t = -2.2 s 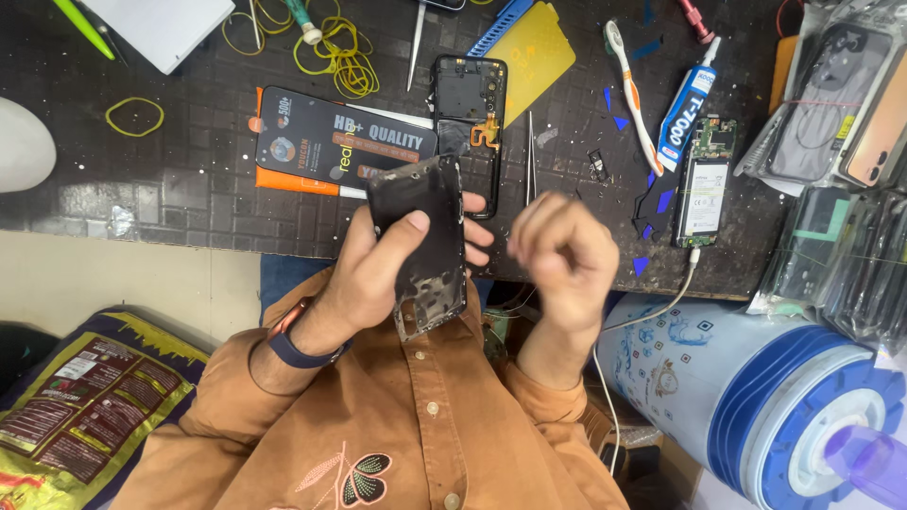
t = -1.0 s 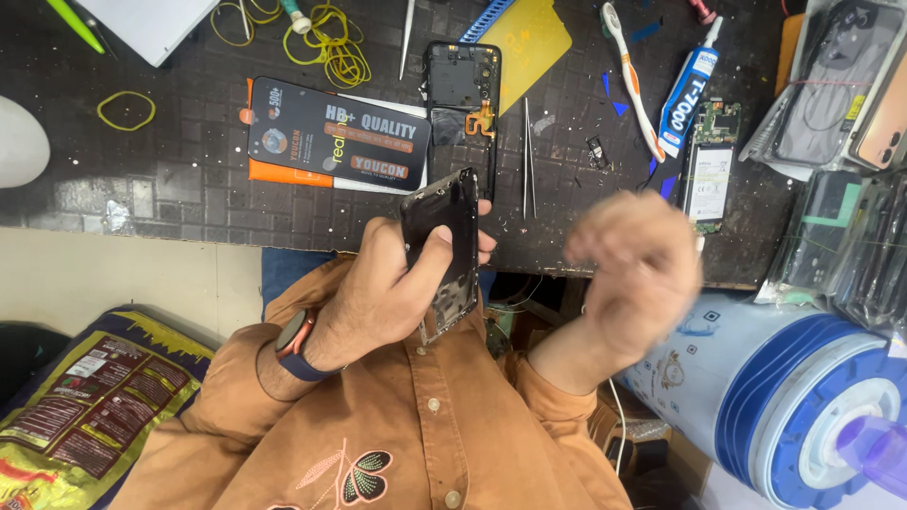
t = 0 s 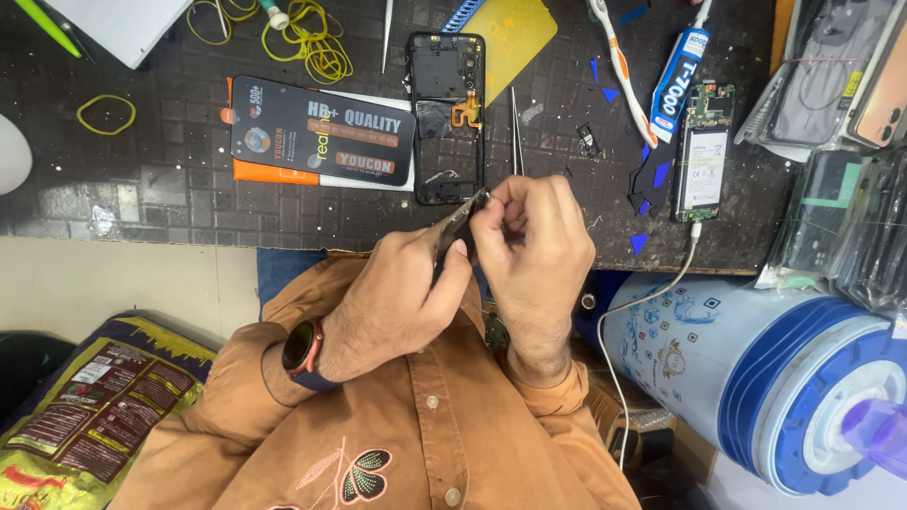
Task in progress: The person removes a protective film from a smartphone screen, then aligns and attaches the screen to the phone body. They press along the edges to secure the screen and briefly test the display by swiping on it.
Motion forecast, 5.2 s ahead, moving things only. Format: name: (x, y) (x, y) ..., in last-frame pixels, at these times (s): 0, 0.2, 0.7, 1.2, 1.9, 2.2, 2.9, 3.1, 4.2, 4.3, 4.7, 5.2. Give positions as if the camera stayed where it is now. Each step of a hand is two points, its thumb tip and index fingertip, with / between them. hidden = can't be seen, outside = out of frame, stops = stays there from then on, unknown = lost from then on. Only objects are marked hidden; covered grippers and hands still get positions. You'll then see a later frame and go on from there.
black phone display frame: (453, 241) (457, 256) (437, 257) (445, 273) (451, 277) (454, 280) (464, 269) (461, 267) (474, 270) (476, 270) (475, 271) (447, 261)
left hand: (461, 252)/(466, 246) (474, 262)/(470, 253) (436, 220)/(484, 205) (464, 277)/(459, 280) (472, 290)/(464, 285) (457, 250)/(498, 250) (479, 270)/(480, 269) (478, 273)/(482, 256) (475, 280)/(491, 241) (480, 281)/(492, 232) (482, 279)/(488, 226) (442, 236)/(487, 215)
right hand: (494, 201)/(505, 201) (497, 220)/(510, 216) (612, 450)/(557, 407) (469, 231)/(475, 214) (496, 234)/(508, 227) (628, 371)/(604, 368) (491, 220)/(505, 229) (492, 229)/(501, 229) (514, 225)/(522, 217) (516, 227)/(521, 221) (511, 228)/(519, 225) (596, 373)/(571, 374)

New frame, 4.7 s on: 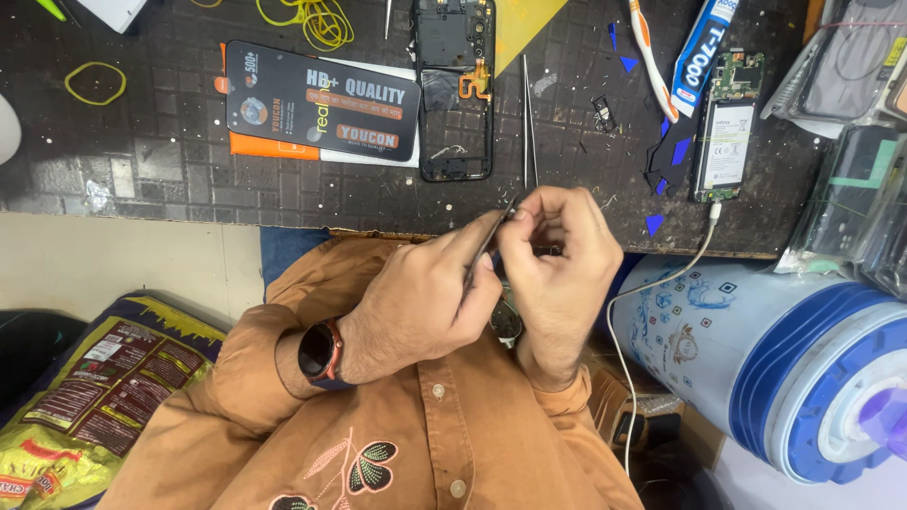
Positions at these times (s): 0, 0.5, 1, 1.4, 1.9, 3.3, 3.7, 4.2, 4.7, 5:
black phone display frame: (480, 258) (451, 247) (478, 245) (506, 244) (499, 247) (542, 260) (543, 256) (561, 221) (560, 211) (542, 226)
left hand: (488, 266)/(495, 211) (445, 221)/(494, 199) (474, 224)/(481, 193) (455, 210)/(455, 214) (457, 209)/(451, 218) (494, 235)/(479, 235) (488, 231)/(480, 231) (509, 263)/(495, 254) (505, 266)/(493, 251) (510, 284)/(500, 264)
right hand: (519, 212)/(528, 210) (605, 368)/(579, 367) (488, 290)/(491, 261) (518, 290)/(530, 287) (512, 293)/(531, 296) (539, 294)/(548, 273) (551, 292)/(559, 288) (581, 260)/(590, 262) (555, 239)/(560, 241) (538, 235)/(546, 235)

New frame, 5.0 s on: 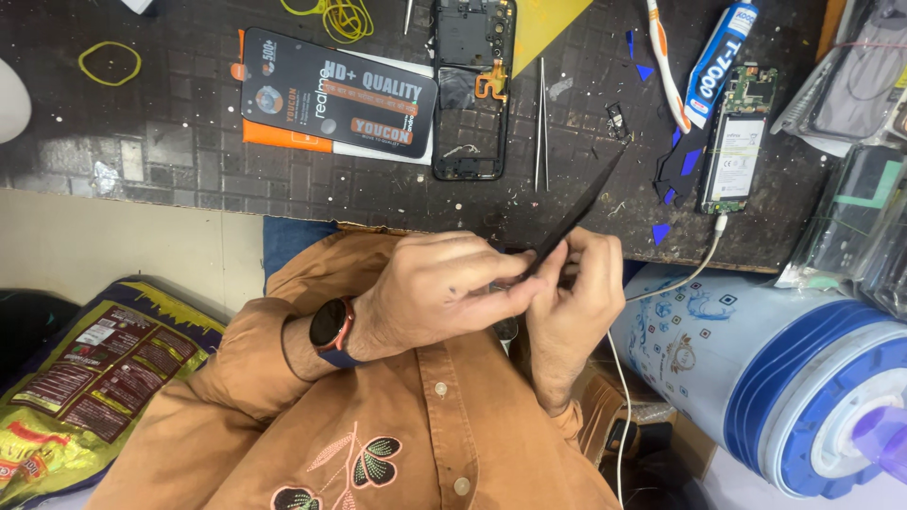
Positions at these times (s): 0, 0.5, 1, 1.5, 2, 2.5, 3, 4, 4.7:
black phone display frame: (563, 231) (557, 205) (544, 201) (537, 209) (566, 230) (565, 243) (542, 234) (526, 241) (503, 237)
left hand: (530, 287)/(521, 267) (519, 265)/(502, 255) (510, 251)/(489, 245) (496, 253)/(478, 246) (500, 292)/(487, 267) (384, 223)/(292, 134) (496, 279)/(488, 268) (491, 276)/(478, 273) (479, 269)/(459, 268)
right hand: (555, 240)/(563, 241) (574, 247)/(581, 242) (739, 328)/(696, 333) (660, 428)/(643, 393) (574, 258)/(591, 245) (581, 260)/(592, 246) (562, 254)/(578, 242) (568, 218)/(574, 220) (608, 220)/(599, 224)

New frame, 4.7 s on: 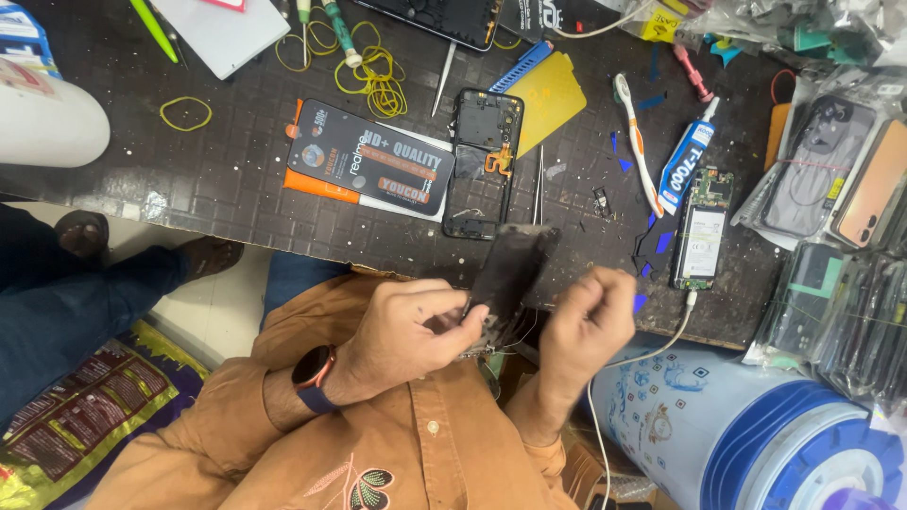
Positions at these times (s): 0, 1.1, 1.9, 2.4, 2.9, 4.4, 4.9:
black phone display frame: (505, 288) (531, 288) (512, 308) (514, 320) (522, 323) (496, 224) (494, 223)
left hand: (482, 315)/(464, 313) (420, 246)/(412, 207) (488, 276)/(478, 266) (492, 257)/(490, 248) (489, 272)/(488, 258) (494, 262)/(488, 266) (488, 254)/(489, 255)
right hand: (593, 279)/(585, 282) (560, 281)/(568, 276) (540, 308)/(556, 309) (536, 314)/(553, 314) (546, 317)/(562, 318) (544, 303)/(551, 295) (521, 313)/(545, 302)

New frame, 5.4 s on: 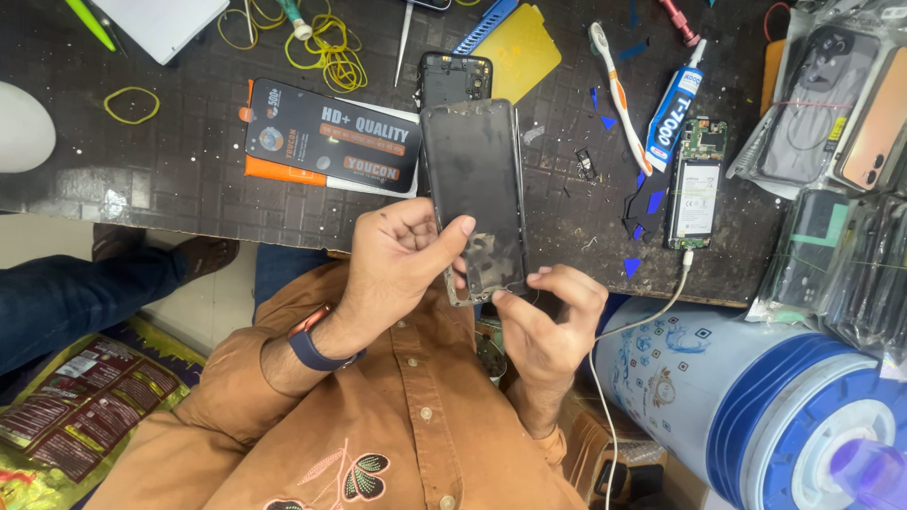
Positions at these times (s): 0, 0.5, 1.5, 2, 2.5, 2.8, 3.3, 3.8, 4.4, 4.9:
black phone display frame: (476, 201) (478, 206) (480, 209) (471, 206) (466, 202) (469, 204) (513, 237) (498, 231) (496, 228) (507, 244)
left hand: (467, 223)/(445, 252) (470, 229)/(445, 256) (469, 231)/(462, 243) (467, 229)/(439, 251) (462, 230)/(444, 244) (468, 233)/(446, 251) (491, 278)/(479, 266) (483, 263)/(461, 263) (479, 259)/(463, 253) (492, 282)/(477, 269)
right hand: (490, 294)/(498, 295) (481, 300)/(491, 299) (471, 304)/(481, 296) (510, 312)/(522, 307) (640, 326)/(636, 315) (628, 355)/(611, 330) (526, 246)/(537, 242) (566, 258)/(559, 262) (527, 258)/(542, 245) (527, 251)/(530, 245)

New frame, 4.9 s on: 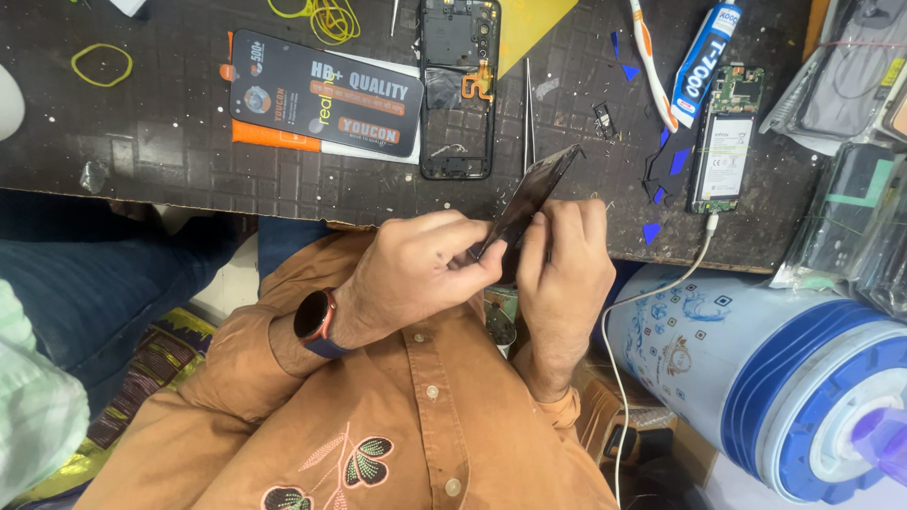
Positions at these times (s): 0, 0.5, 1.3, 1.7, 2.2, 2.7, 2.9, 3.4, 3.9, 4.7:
black phone display frame: (520, 213) (512, 210) (512, 221) (523, 244) (523, 245) (530, 241) (528, 247) (517, 249) (526, 247) (523, 254)
left hand: (502, 255)/(486, 241) (493, 244)/(473, 231) (489, 247)/(466, 243) (495, 272)/(471, 263) (495, 271)/(473, 260) (501, 271)/(479, 257) (497, 274)/(475, 262) (494, 273)/(483, 255) (498, 272)/(480, 259) (496, 280)/(479, 262)
right hand: (542, 220)/(546, 214) (621, 254)/(604, 273) (581, 241)/(606, 197) (586, 189)/(584, 195) (602, 186)/(592, 189) (620, 184)/(600, 190) (664, 194)/(632, 197) (569, 189)/(576, 183) (604, 175)/(591, 193) (575, 193)/(579, 202)

